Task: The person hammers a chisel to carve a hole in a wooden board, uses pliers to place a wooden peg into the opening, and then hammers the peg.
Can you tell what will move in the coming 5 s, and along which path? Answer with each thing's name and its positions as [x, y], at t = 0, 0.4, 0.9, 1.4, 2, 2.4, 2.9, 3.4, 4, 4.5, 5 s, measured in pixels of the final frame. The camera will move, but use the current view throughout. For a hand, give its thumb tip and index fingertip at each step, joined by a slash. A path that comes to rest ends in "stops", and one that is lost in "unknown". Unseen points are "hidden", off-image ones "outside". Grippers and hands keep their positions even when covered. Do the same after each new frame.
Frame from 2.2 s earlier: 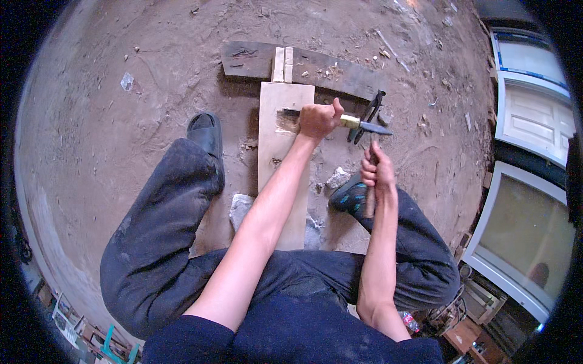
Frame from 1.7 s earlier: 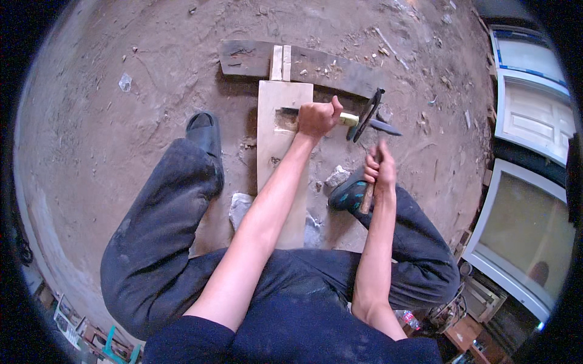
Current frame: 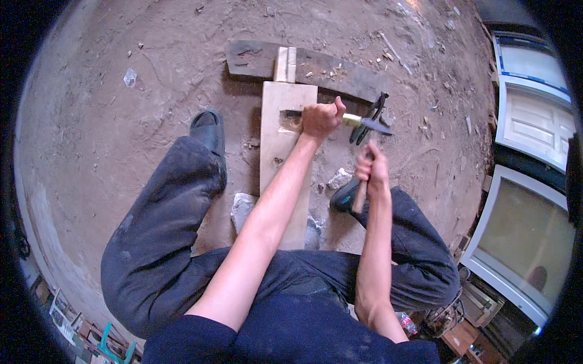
hammer with wooden handle: [368, 162] [379, 162] [395, 165] [386, 164] [387, 158] [392, 155] [383, 159] [368, 155] [387, 156] [391, 156] [392, 158]
right hand: [398, 146]/[386, 152] [399, 142]/[388, 150] [417, 145]/[402, 150] [406, 141]/[392, 144] [404, 131]/[391, 137] [410, 132]/[398, 138] [399, 136]/[390, 141] [389, 128]/[380, 137] [400, 130]/[390, 139] [411, 132]/[399, 137] [409, 135]/[398, 140]

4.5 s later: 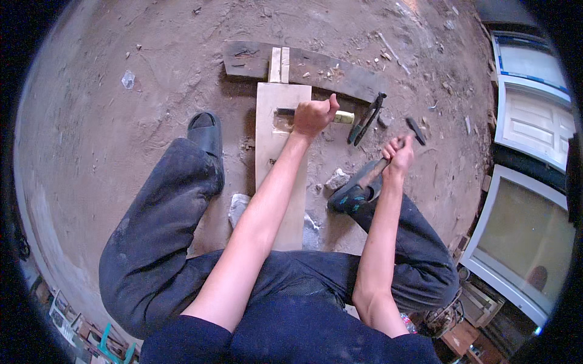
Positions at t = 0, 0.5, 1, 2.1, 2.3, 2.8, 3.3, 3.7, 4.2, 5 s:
hammer with wooden handle: [389, 157] [390, 159] [378, 159] [484, 66] [387, 83] [382, 91] [391, 150] [377, 162] [393, 159] [392, 153]
right hand: [409, 133]/[397, 138] [407, 136]/[396, 141] [384, 134]/[378, 144] [474, 68]/[481, 62] [384, 83]/[390, 83] [380, 94]/[382, 90] [400, 126]/[392, 142] [390, 144]/[375, 156] [399, 147]/[396, 141] [389, 148]/[394, 140]

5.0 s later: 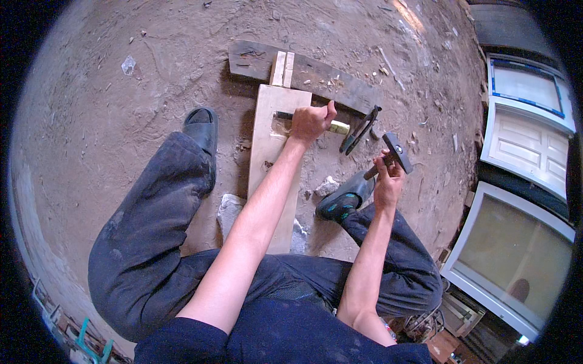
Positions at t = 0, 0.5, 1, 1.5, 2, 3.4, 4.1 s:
hammer with wooden handle: [383, 165] [382, 166] [377, 166] [357, 169] [373, 166] [368, 172] [369, 170]
right hand: [380, 160]/[384, 152] [378, 159]/[385, 153] [381, 154]/[381, 153] [366, 144]/[363, 153] [382, 144]/[377, 151] [379, 147]/[371, 156] [388, 149]/[378, 153]

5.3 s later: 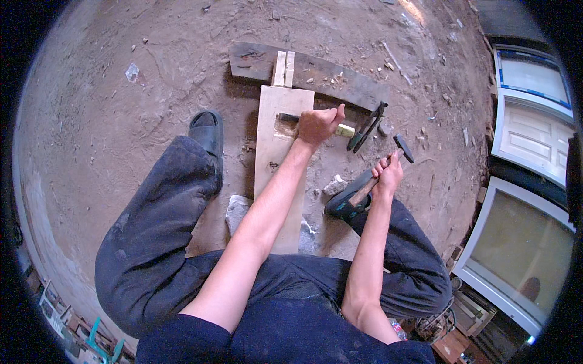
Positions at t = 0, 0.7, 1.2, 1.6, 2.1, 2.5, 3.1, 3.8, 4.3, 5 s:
hammer with wooden handle: [380, 174] [378, 175] [377, 174] [368, 170] [353, 173] [358, 167] [364, 171] [380, 171] [381, 168] [358, 173]
left hand: [344, 108]/[330, 121] [344, 110]/[329, 123] [341, 106]/[329, 119] [340, 104]/[329, 117] [337, 104]/[328, 116] [337, 102]/[327, 114] [336, 102]/[326, 115] stops
right hand: [398, 152]/[390, 156] [396, 152]/[389, 157] [396, 151]/[388, 156] [387, 151]/[378, 155] [366, 147]/[360, 155] [373, 146]/[368, 153] [366, 147]/[366, 157] [401, 151]/[390, 153] [398, 147]/[388, 151] [360, 145]/[355, 156]

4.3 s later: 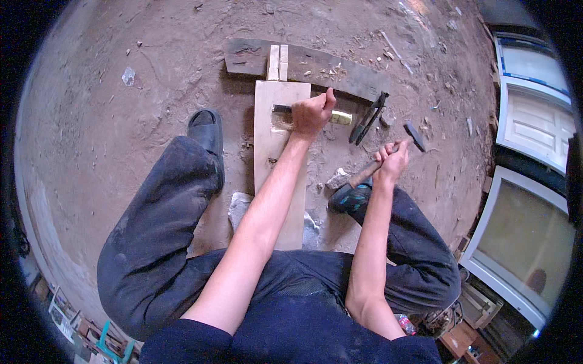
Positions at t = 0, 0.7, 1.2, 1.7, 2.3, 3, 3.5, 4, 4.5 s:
chisel with yellow-green handle: [313, 113] [311, 114] [310, 111] [309, 113] [312, 109] [258, 59] [245, 62] [237, 63] [235, 67]
hammer with wooden handle: [384, 159] [361, 166] [366, 158] [370, 157] [393, 137] [350, 160] [363, 168] [358, 158] [363, 161]
left hand: [332, 92]/[324, 105] [330, 92]/[322, 106] [331, 92]/[323, 105] [327, 91]/[320, 104] [341, 100]/[331, 100] [255, 26]/[263, 44] [238, 31]/[236, 44] [231, 34]/[235, 46] [226, 40]/[226, 50]
right hand: [402, 137]/[391, 142] [362, 137]/[358, 148] [366, 134]/[362, 146] [375, 126]/[369, 140] [370, 126]/[379, 129] [327, 147]/[335, 156] [340, 157]/[349, 167] [338, 144]/[346, 155] [340, 147]/[348, 156]

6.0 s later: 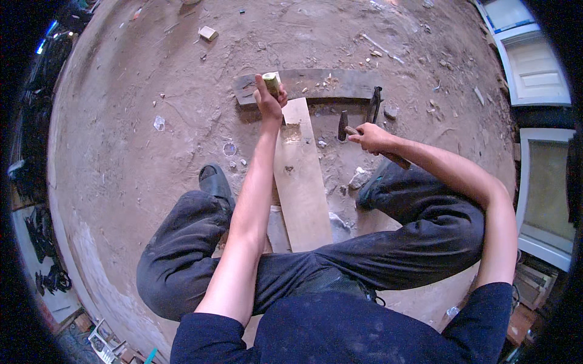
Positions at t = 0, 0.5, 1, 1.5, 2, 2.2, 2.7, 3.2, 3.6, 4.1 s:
hammer with wooden handle: [373, 143] [373, 143] [365, 138] stops
left hand: [254, 75]/[278, 89] [249, 81]/[275, 90] [243, 83]/[269, 90] [261, 83]/[267, 82] [267, 81]/[280, 92] [263, 81]/[276, 92] [268, 82]/[280, 95] stops
right hand: [349, 138]/[358, 141] [349, 139]/[361, 142] [342, 135]/[353, 135] [336, 135]/[348, 135] stops

